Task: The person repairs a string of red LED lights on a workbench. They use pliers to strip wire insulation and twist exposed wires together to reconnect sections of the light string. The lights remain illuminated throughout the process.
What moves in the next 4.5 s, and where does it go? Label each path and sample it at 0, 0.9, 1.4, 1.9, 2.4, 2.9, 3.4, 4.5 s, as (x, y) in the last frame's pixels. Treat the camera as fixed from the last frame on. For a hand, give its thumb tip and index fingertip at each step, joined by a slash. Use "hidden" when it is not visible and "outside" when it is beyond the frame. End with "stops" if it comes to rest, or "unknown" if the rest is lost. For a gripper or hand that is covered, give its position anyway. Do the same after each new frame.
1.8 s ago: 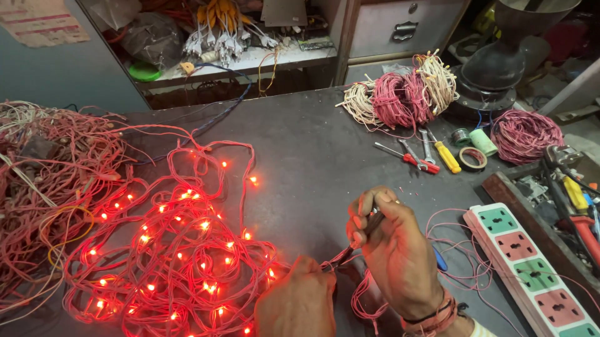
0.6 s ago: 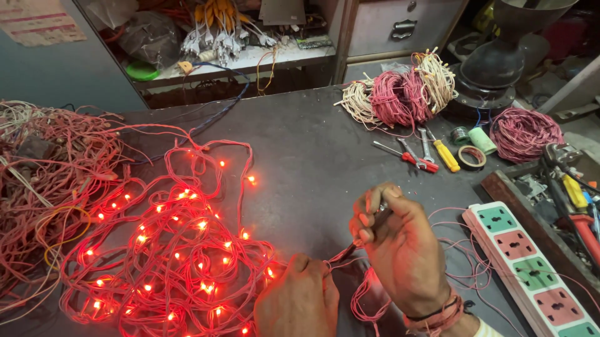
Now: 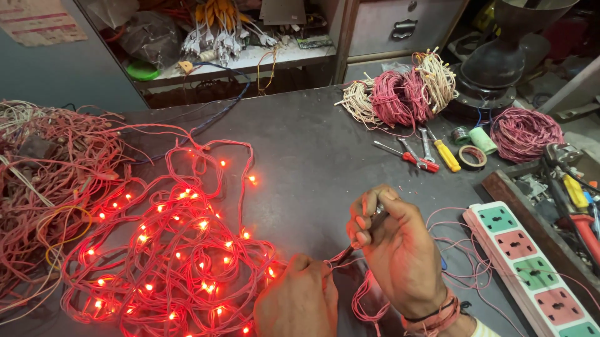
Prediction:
red LED light string: (181, 251) (182, 251) (182, 250) (172, 249) (166, 244) (156, 239) (167, 242) (174, 248)
pen-shaped voltage tester screwdriver: (367, 227) (366, 227) (376, 222) (383, 221) (325, 262) (362, 239) (403, 214) (450, 201)
left hand: (328, 279)/(326, 268) (328, 281)/(327, 270) (328, 279)/(326, 267) (282, 250)/(276, 236) (243, 231)/(229, 224) (238, 246)/(226, 238) (276, 260)/(260, 243) (296, 250)/(291, 231)
right hand: (391, 197)/(374, 213) (387, 196)/(369, 211) (401, 183)/(378, 202) (350, 222)/(348, 219) (303, 280)/(301, 267) (322, 256)/(315, 234) (370, 219)/(362, 205) (409, 208)/(401, 198)

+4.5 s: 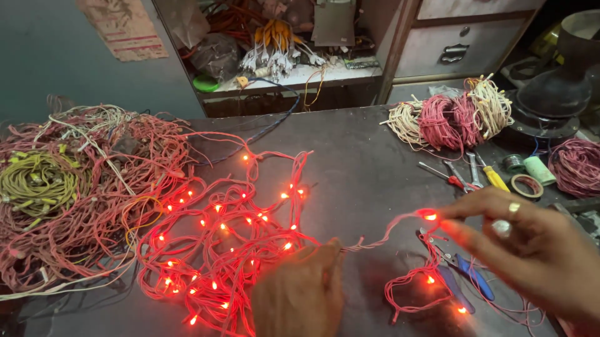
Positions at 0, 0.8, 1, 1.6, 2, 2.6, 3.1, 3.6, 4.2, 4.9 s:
red LED light string: (230, 243) (231, 245) (232, 240) (256, 241) (239, 247) (234, 228) (241, 220) (227, 251) (239, 252) (201, 229)
pen-shaped voltage tester screwdriver: (502, 228) (415, 273) (428, 261) (441, 249) (452, 238) (452, 242) (458, 241) (455, 254) (482, 261) (490, 246)
left hand: (338, 260)/(333, 241) (349, 260)/(343, 251) (325, 250)/(315, 231) (248, 233)/(236, 222) (102, 262)/(96, 239) (308, 262)/(296, 244) (273, 236)/(264, 228) (86, 241)/(73, 242) (207, 243)/(195, 234) (254, 282)/(238, 274)
right hand: (457, 231)/(448, 220) (394, 280)/(392, 267) (406, 265)/(409, 258) (411, 256)/(413, 239) (419, 247)/(417, 232) (417, 251)/(414, 233) (420, 252)/(415, 236) (425, 270)/(422, 260) (447, 279)/(446, 271) (450, 258)/(448, 247)

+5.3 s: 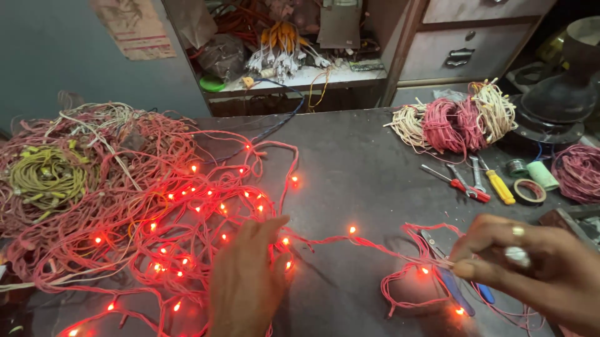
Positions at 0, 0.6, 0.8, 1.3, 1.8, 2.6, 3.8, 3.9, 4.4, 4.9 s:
red LED light string: (197, 234) (211, 236) (210, 237) (211, 234) (210, 235) (205, 226) (207, 237) (208, 237) (207, 233) (206, 231)
pen-shaped voltage tester screwdriver: (516, 256) (504, 230) (512, 233) hidden hidden (445, 258) hidden hidden (432, 273) (434, 272)
left hand: (289, 256)/(283, 214) (329, 307)/(327, 297) (334, 304)/(326, 294) (356, 297)/(352, 283) (353, 291)/(350, 278) (280, 243)/(271, 227) (330, 268)/(327, 255) (336, 275)/(335, 260) (296, 267)/(286, 250) (285, 252)/(275, 244)
right hand: (471, 274)/(465, 263) (459, 225)/(468, 200) (454, 231)/(461, 222) (390, 270)/(390, 252) (387, 274)/(403, 262) (411, 261)/(400, 251) (372, 276)/(356, 239) (362, 285)/(349, 255) (393, 273)/(387, 260) (391, 275)/(382, 260)

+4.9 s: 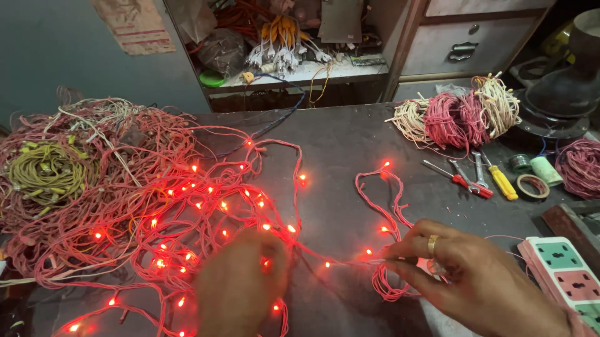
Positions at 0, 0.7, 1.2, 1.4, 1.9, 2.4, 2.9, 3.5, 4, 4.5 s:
red LED light string: (206, 227) (195, 235) (195, 237) (195, 235) (196, 233) (203, 236) stops
pen-shaped voltage tester screwdriver: (436, 268) (467, 261) (469, 260) (472, 261) (477, 239) (417, 263) (430, 263) (406, 273) (397, 277) (392, 272)
left hand: (285, 248)/(275, 240) (101, 231)/(74, 227) (318, 250)/(296, 245) (306, 244)/(294, 242) (338, 248)/(331, 238) (383, 285)/(378, 282) (329, 261)/(334, 243) (325, 295)/(335, 286) (318, 305)/(325, 293) (329, 287)/(328, 278)
right hand: (392, 271)/(383, 256) (420, 281)/(433, 273) (427, 283)/(435, 275) (431, 282)/(435, 273) (428, 239)/(428, 228) (375, 263)/(372, 259) (385, 265)/(382, 257) (386, 281)/(382, 260) (377, 279)/(375, 265) (377, 268)/(363, 247)

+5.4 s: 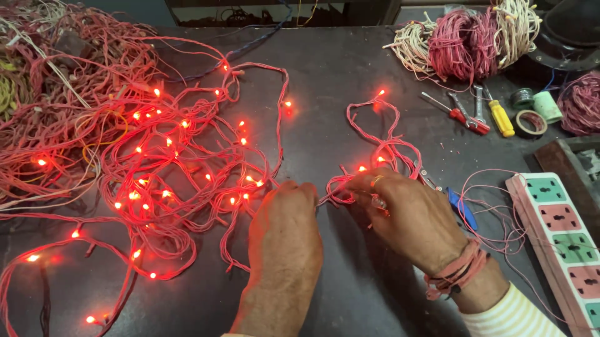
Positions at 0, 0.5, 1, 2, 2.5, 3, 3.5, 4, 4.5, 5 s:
pen-shaped voltage tester screwdriver: (378, 202) (372, 212) (364, 215) (378, 217) (378, 210) (376, 210) (408, 182) (399, 191) (392, 195) (387, 197)
left hand: (299, 216)/(305, 211) (299, 217)/(304, 209) (313, 210)/(308, 206) (338, 216)/(313, 199) (329, 220)/(320, 205) (318, 221)/(321, 213) (322, 228)/(322, 223) (324, 241)/(324, 232) stops
right hand: (372, 200)/(349, 185) (352, 206)/(348, 197) (335, 218)/(333, 200) (373, 210)/(346, 200) (354, 208)/(348, 192) (353, 210)/(345, 192) (379, 180)/(370, 165) (449, 158)/(407, 178) (439, 166)/(400, 182) (435, 167)/(397, 183)

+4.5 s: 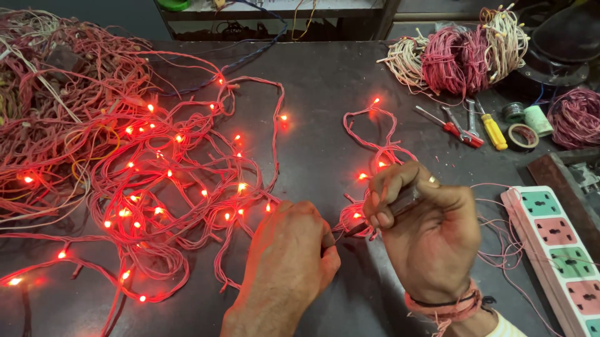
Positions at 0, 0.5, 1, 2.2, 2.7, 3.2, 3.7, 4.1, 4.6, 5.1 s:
pen-shaped voltage tester screwdriver: (389, 211) (384, 213) (383, 213) (377, 210) (375, 207) (371, 206) (366, 205) (373, 204) (381, 199) (383, 197)
right hand: (436, 182)/(397, 198) (432, 183)/(394, 199) (430, 185)/(393, 198) (416, 176)/(377, 191) (409, 177)/(370, 182) (405, 175)/(373, 183) (400, 171)/(370, 170) (407, 167)/(384, 166) (411, 167)/(392, 159) (415, 168)/(396, 164)

